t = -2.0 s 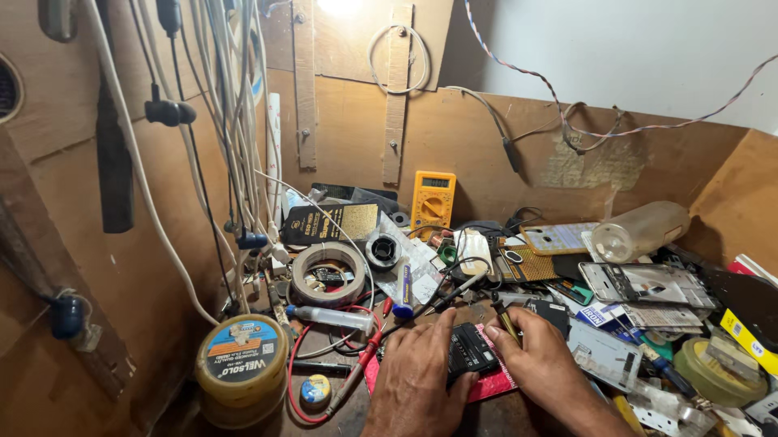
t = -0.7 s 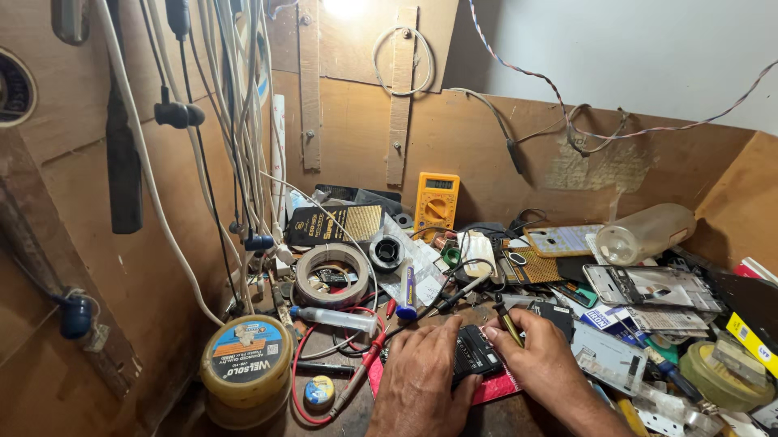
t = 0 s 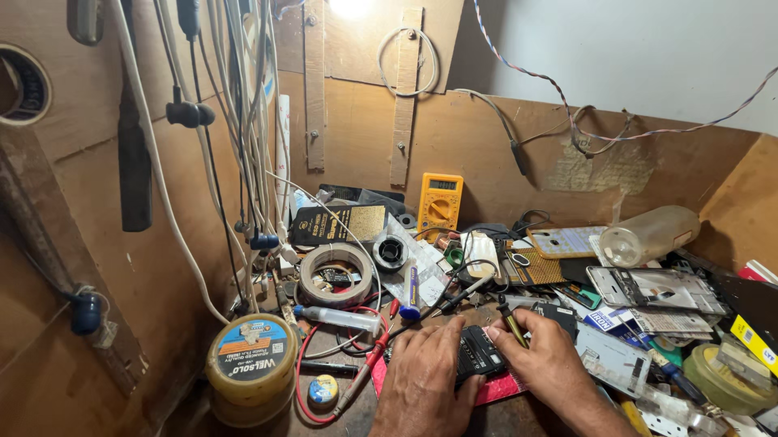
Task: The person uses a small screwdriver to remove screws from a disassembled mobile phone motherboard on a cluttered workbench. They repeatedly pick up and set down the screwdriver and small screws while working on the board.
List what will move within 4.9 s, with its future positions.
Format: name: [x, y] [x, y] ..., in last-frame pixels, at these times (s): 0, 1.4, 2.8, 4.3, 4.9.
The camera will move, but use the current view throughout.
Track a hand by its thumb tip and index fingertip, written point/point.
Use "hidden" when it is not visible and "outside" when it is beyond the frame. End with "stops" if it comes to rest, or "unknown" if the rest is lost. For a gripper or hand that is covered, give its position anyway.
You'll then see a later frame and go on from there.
small yellow screwdriver: [514, 328] [526, 314] [545, 351] [550, 305] [550, 309]
left hand: [477, 383]/[454, 315] [492, 316]/[478, 292] [480, 312]/[466, 289] stops
right hand: [492, 331]/[506, 336] [505, 316]/[509, 317] [544, 302]/[523, 312] [529, 308]/[573, 269] [530, 312]/[571, 278]

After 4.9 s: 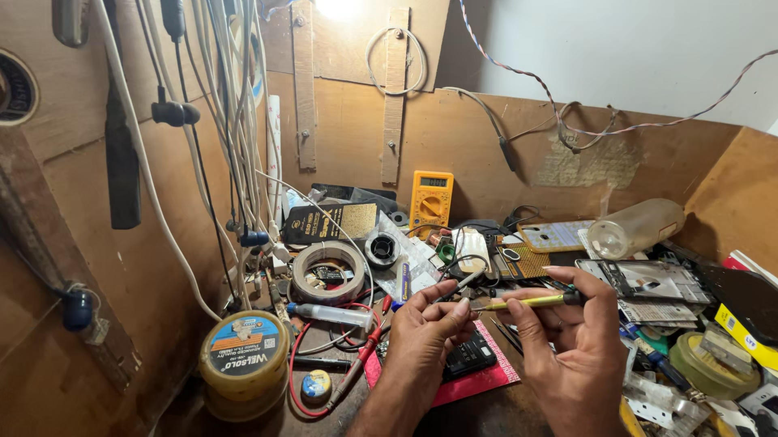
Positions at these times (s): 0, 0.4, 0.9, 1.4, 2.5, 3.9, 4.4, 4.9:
small yellow screwdriver: [535, 301] [541, 311] [549, 306] [556, 308] [517, 302] [491, 281] stops
left hand: [464, 306]/[453, 287] [467, 304]/[457, 289] [470, 300]/[462, 294] [460, 292]/[462, 292] [480, 377]/[480, 350] stops
right hand: [516, 304]/[554, 271] [515, 308]/[558, 288] [531, 302]/[566, 280] [540, 301]/[575, 282] [508, 299]/[522, 272] [475, 288]/[492, 265] [479, 292]/[489, 265] [468, 285]/[489, 256]

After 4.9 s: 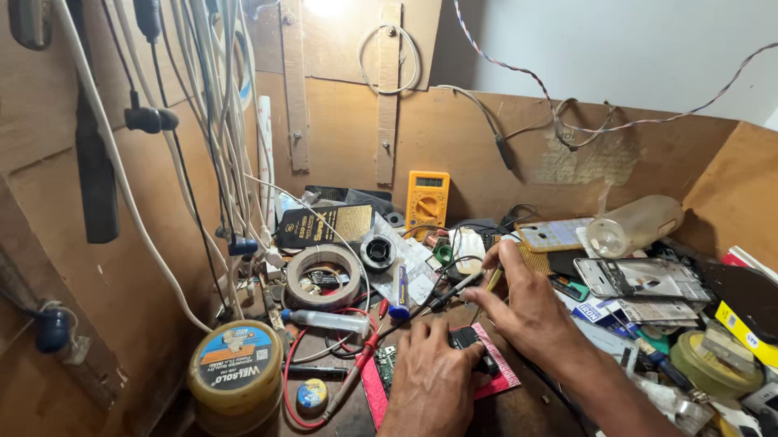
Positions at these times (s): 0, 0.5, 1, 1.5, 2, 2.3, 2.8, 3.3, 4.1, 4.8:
small yellow screwdriver: [492, 282] [487, 283] [488, 283] [487, 285] [575, 259] [597, 297] [583, 311] [592, 312] [548, 319] [595, 331]
opened phone with green motherboard and black battery: [435, 358] [435, 356] [433, 356] [436, 357] [441, 354] [443, 352] [440, 353] [442, 355] [451, 360] [451, 360]
left hand: [477, 379]/[482, 353] [485, 375]/[486, 345] [481, 376]/[480, 348] [480, 372]/[485, 343] [488, 380]/[488, 341] [489, 378]/[486, 337] [488, 381]/[484, 340] [492, 379]/[478, 328] [491, 357]/[493, 319] [511, 386]/[535, 341]
right hand: [467, 288]/[488, 258] [475, 293]/[485, 266] [465, 291]/[487, 259] [475, 297]/[483, 271] [559, 260]/[582, 227] [590, 290]/[592, 273] [574, 304]/[584, 278] [587, 301]/[602, 274] [545, 311]/[551, 285] [595, 323]/[603, 296]

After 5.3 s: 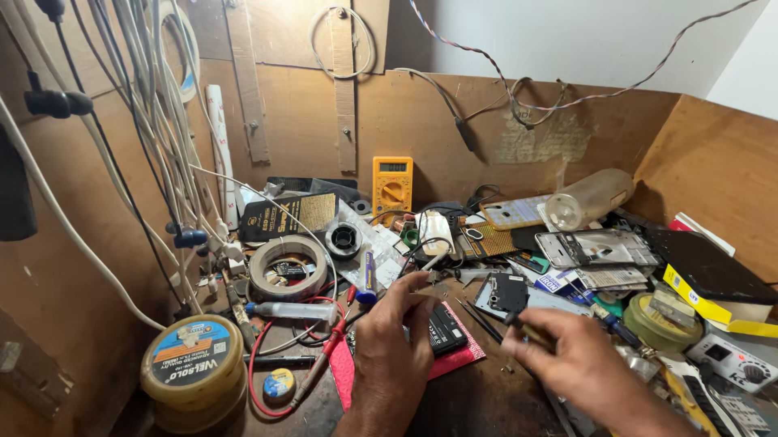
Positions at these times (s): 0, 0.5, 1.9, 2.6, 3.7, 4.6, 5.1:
small yellow screwdriver: [532, 334] [511, 348] [504, 329] [482, 307] [459, 298] stops
opened phone with green motherboard and black battery: [419, 334] [419, 334] [407, 338] [399, 336] stops
left hand: [427, 305]/[423, 275] [422, 306]/[419, 282] [449, 360]/[422, 297] [440, 351]/[404, 288] [439, 348]/[406, 292] [439, 349]/[405, 297] [439, 351]/[407, 299]
right hand: [500, 342]/[511, 340] [498, 363]/[505, 348] [479, 341]/[492, 335] [463, 310]/[469, 305] [438, 303]/[448, 303] [440, 302]/[446, 302] [440, 305]/[451, 310]

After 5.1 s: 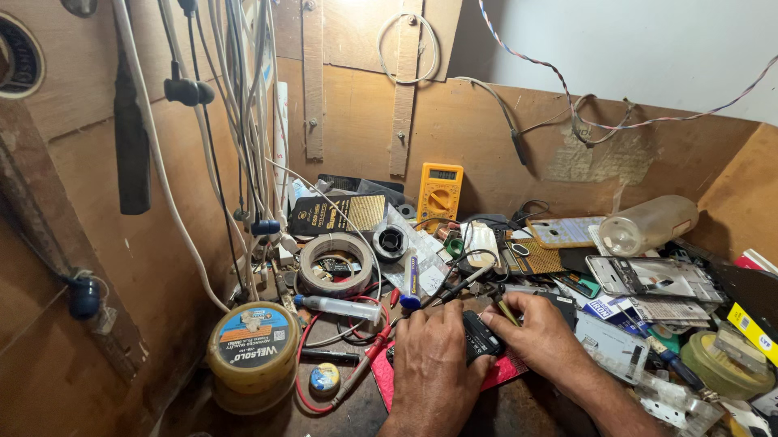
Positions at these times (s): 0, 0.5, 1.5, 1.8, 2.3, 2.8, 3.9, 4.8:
small yellow screwdriver: [507, 312] [507, 310] [536, 298] [532, 304] [531, 307] [533, 305] [547, 300] [543, 297]
left hand: [486, 363]/[457, 307] [488, 365]/[460, 312] [493, 364]/[480, 330] [493, 363]/[480, 329] [493, 361]/[479, 330] [494, 362]/[480, 328] [482, 309]/[474, 299] [463, 295]/[453, 292]
right hand: [485, 317]/[495, 323] [484, 313]/[493, 324] [538, 300]/[554, 274] [531, 306]/[548, 281] [527, 308]/[545, 286] [534, 304]/[553, 283] [551, 300]/[569, 275] [547, 296]/[570, 272]

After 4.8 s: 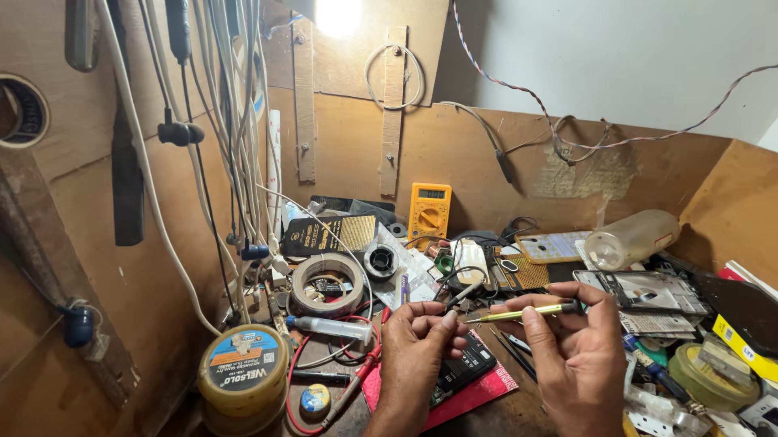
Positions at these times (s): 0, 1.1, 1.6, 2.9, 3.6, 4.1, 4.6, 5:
small yellow screwdriver: [525, 313] [520, 318] [520, 318] [529, 316] [530, 310] [514, 315] [509, 315] [491, 302]
opened phone with green motherboard and black battery: [450, 370] [450, 370] [450, 370] [450, 370] [437, 364] stops
left hand: [451, 312]/[442, 309] [452, 314]/[437, 309] [453, 315]/[438, 310] [446, 311]/[444, 307] [442, 352]/[458, 336] [483, 373]/[479, 358] stops
right hand: [529, 312]/[550, 288] [519, 319]/[540, 295] [516, 317]/[538, 298] [522, 312]/[538, 294] [527, 301]/[539, 286] [510, 307]/[524, 287] [505, 310]/[516, 290] [486, 305]/[486, 279]

